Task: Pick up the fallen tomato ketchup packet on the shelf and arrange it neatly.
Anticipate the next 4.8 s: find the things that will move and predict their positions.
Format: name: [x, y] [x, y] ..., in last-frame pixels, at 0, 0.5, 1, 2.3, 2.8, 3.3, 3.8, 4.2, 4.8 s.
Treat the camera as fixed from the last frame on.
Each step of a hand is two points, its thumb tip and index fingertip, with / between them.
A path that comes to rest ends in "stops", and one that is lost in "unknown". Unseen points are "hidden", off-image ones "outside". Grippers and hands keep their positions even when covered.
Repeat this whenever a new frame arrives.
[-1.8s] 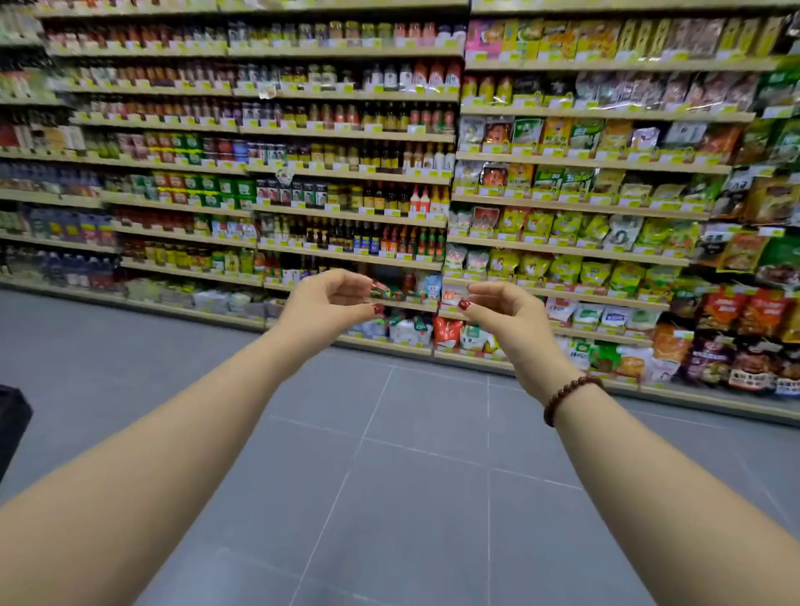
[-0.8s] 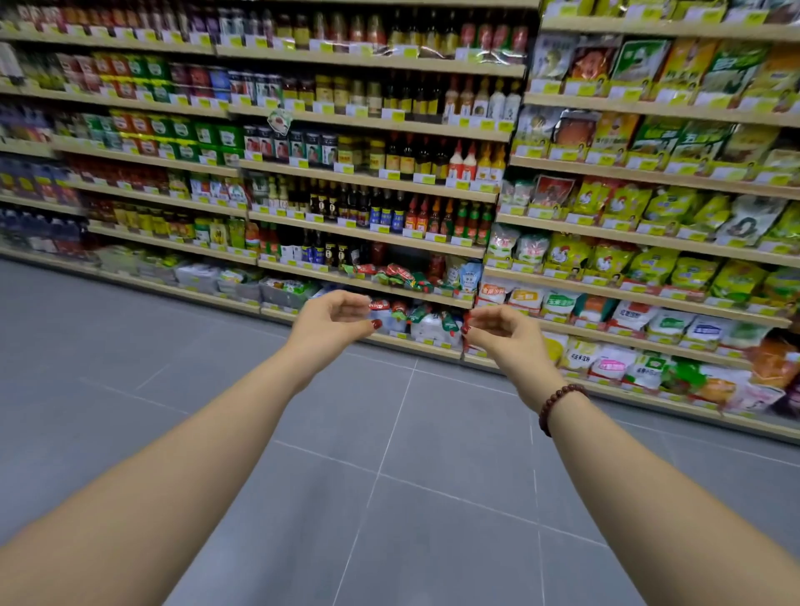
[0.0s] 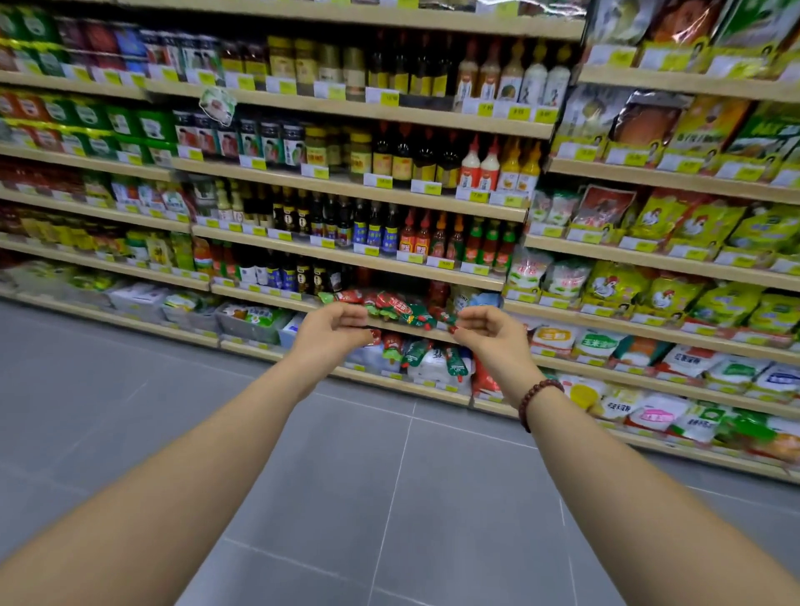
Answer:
left hand: [371, 335]/[369, 313] [373, 258]/[371, 248] [379, 228]/[377, 221] [389, 296]/[390, 286] [384, 293]/[385, 284] [402, 288]/[402, 278] [420, 283]/[420, 272] [424, 282]/[425, 273] [417, 281]/[419, 272]
right hand: [453, 332]/[457, 317] [428, 262]/[429, 254] [420, 234]/[421, 229] [405, 302]/[406, 293] [408, 299]/[410, 292] [422, 295]/[426, 289] [429, 284]/[431, 279] [433, 276]/[443, 268] [441, 277]/[440, 276]

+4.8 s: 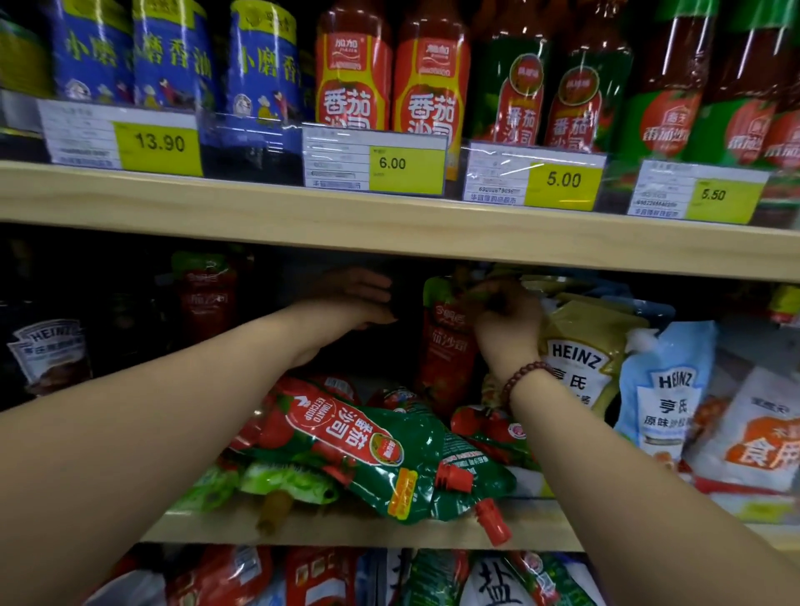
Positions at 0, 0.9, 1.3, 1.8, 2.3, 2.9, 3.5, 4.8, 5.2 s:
red ketchup pouch with light green top: [446, 344] [320, 316] [290, 332] [226, 312] [222, 304] [193, 295] [185, 310] stops
dark green ketchup pouch with red cap: [350, 440] [350, 440] [350, 440] [350, 440] [350, 440] [350, 440] [350, 440] [350, 440] [351, 410]
red ketchup pouch with light green top: [25, 431] [25, 431] [25, 431] [25, 431] [25, 431] [30, 445] [28, 439] [41, 440] outside
left hand: [393, 319]/[395, 287] [278, 316]/[277, 287] [270, 315]/[261, 299] [197, 300]/[186, 287] [184, 361]/[186, 323] [174, 393]/[180, 372] [173, 390]/[181, 367] [170, 390]/[177, 372] [277, 411]/[303, 357]
right hand: [470, 300]/[466, 294] [299, 255]/[325, 227] [262, 287]/[252, 274] [249, 340]/[256, 314] [213, 312]/[232, 300] [187, 317]/[188, 301] [181, 352]/[175, 318] [239, 356]/[258, 328] [320, 451]/[334, 378]

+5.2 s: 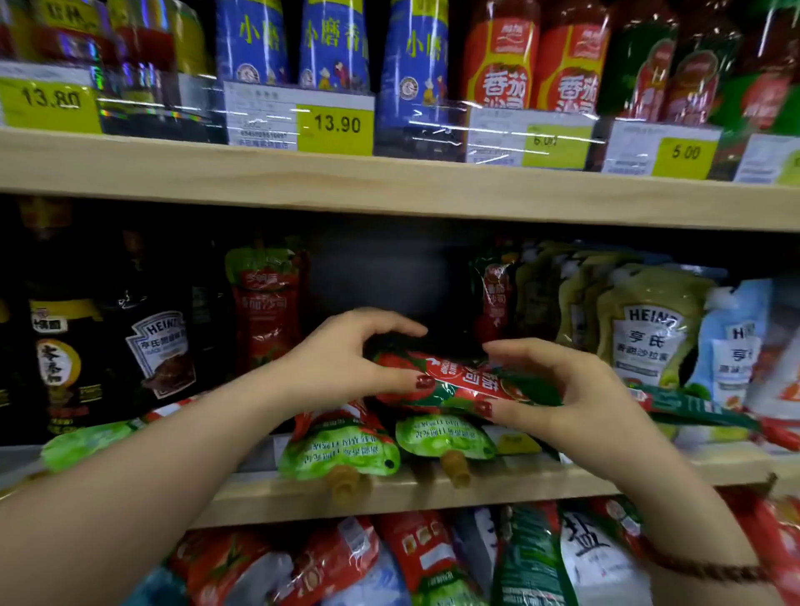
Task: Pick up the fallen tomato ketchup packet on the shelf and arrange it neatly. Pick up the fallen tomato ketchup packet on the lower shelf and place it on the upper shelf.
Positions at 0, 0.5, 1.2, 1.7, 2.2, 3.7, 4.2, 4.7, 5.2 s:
dark green ketchup pouch with red cap: [456, 384] [468, 393] [447, 379] [456, 345] [481, 330] [502, 312] [511, 312] [515, 313] [526, 313]
left hand: [420, 382]/[434, 331] [476, 422]/[479, 356] [532, 363]/[521, 383] [513, 335]/[490, 331] [520, 324]/[501, 321] [533, 338]/[512, 311] [529, 337]/[511, 316] [520, 321]/[509, 307] [479, 317]/[480, 308]
right hand: [481, 412]/[478, 346] [520, 431]/[496, 373] [568, 359]/[572, 330] [521, 357]/[535, 330] [519, 390]/[518, 343] [555, 418]/[541, 394] [548, 420]/[535, 398] [554, 417]/[535, 396] [573, 397]/[562, 380]

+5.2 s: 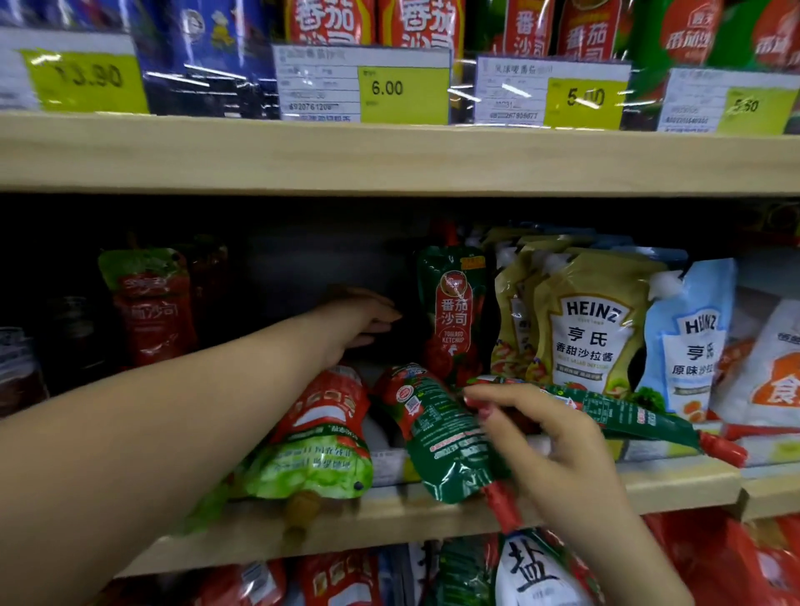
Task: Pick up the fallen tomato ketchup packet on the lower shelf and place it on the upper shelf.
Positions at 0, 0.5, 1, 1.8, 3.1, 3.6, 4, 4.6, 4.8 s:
dark green ketchup pouch with red cap: [440, 431] [440, 435] [433, 402] [440, 357] [373, 330] [369, 321] stops
left hand: [400, 316]/[401, 306] [378, 356]/[386, 344] [381, 422]/[409, 337] [424, 363]/[429, 343] [370, 355]/[369, 315] [365, 351]/[369, 311] [368, 326]/[362, 303] [322, 312]/[324, 298] [298, 319]/[299, 315]
right hand: [475, 413]/[458, 394] [480, 497]/[451, 425] [460, 407]/[451, 381] [426, 390]/[432, 364] [350, 457]/[396, 470] [349, 455]/[394, 468] [349, 456]/[397, 469] [351, 459]/[385, 450] [313, 480]/[329, 405]

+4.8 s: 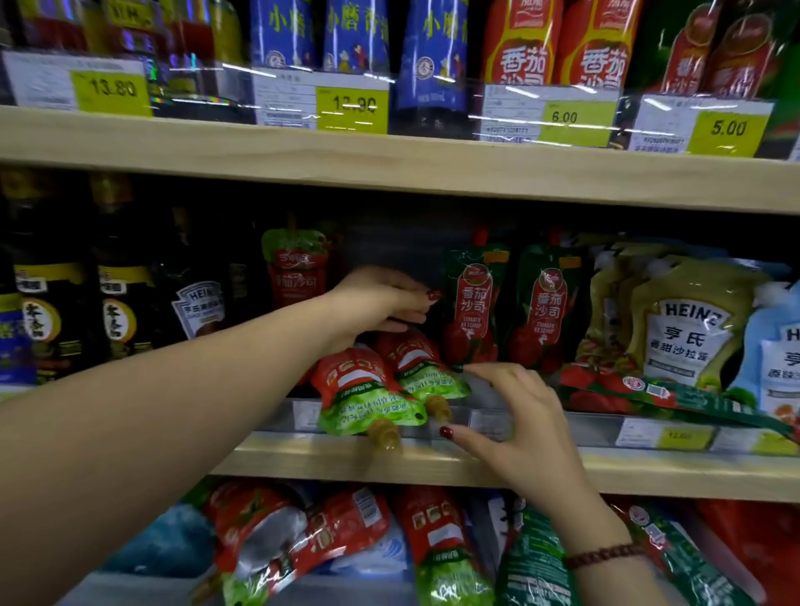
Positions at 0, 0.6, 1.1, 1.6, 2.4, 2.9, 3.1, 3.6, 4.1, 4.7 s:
red ketchup pouch with light green top: [419, 365] [408, 353] [444, 335] [431, 331] [424, 298] [411, 298] [415, 294] [387, 271] [389, 289] [377, 291]
left hand: [436, 296]/[433, 293] [391, 302]/[394, 294] [389, 338]/[389, 286] [428, 316]/[429, 301] [420, 314]/[421, 291] [402, 309]/[404, 286] [404, 304]/[407, 277] [371, 290]/[375, 262] [378, 312]/[375, 289] [376, 294]/[369, 269]
right hand: [446, 425]/[459, 368] [450, 391]/[430, 361] [456, 265]/[456, 247] [434, 320]/[450, 289] [417, 307]/[427, 287] [406, 373]/[432, 352] [387, 404]/[409, 379] [388, 424]/[398, 420] [388, 415]/[400, 418] [389, 413]/[396, 416]

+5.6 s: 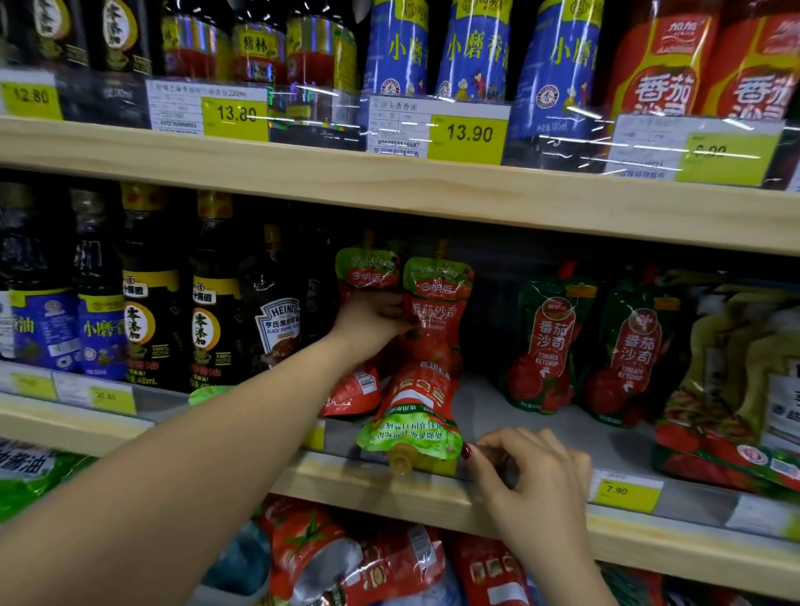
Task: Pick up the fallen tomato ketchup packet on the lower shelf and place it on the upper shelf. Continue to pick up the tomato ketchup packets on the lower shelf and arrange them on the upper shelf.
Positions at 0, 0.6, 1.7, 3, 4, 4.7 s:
red ketchup pouch with light green top: [435, 310] [422, 295] [422, 295] [422, 295] hidden hidden
red ketchup pouch with light green top: [416, 407] [410, 415] [449, 362] [439, 353] [428, 337] [405, 328]
red ketchup pouch with light green top: [344, 394] [344, 394] [344, 394] [344, 394] [344, 394] [282, 405]
left hand: [413, 324]/[407, 300] [393, 363]/[407, 354] [441, 397]/[441, 364] [401, 440]/[396, 418] [402, 442]/[391, 438] [307, 487]/[313, 476]
right hand: [465, 452]/[473, 462] [419, 457]/[413, 391] [470, 379]/[478, 350] [428, 404]/[438, 370] [418, 378]/[430, 348] [308, 451]/[308, 373]

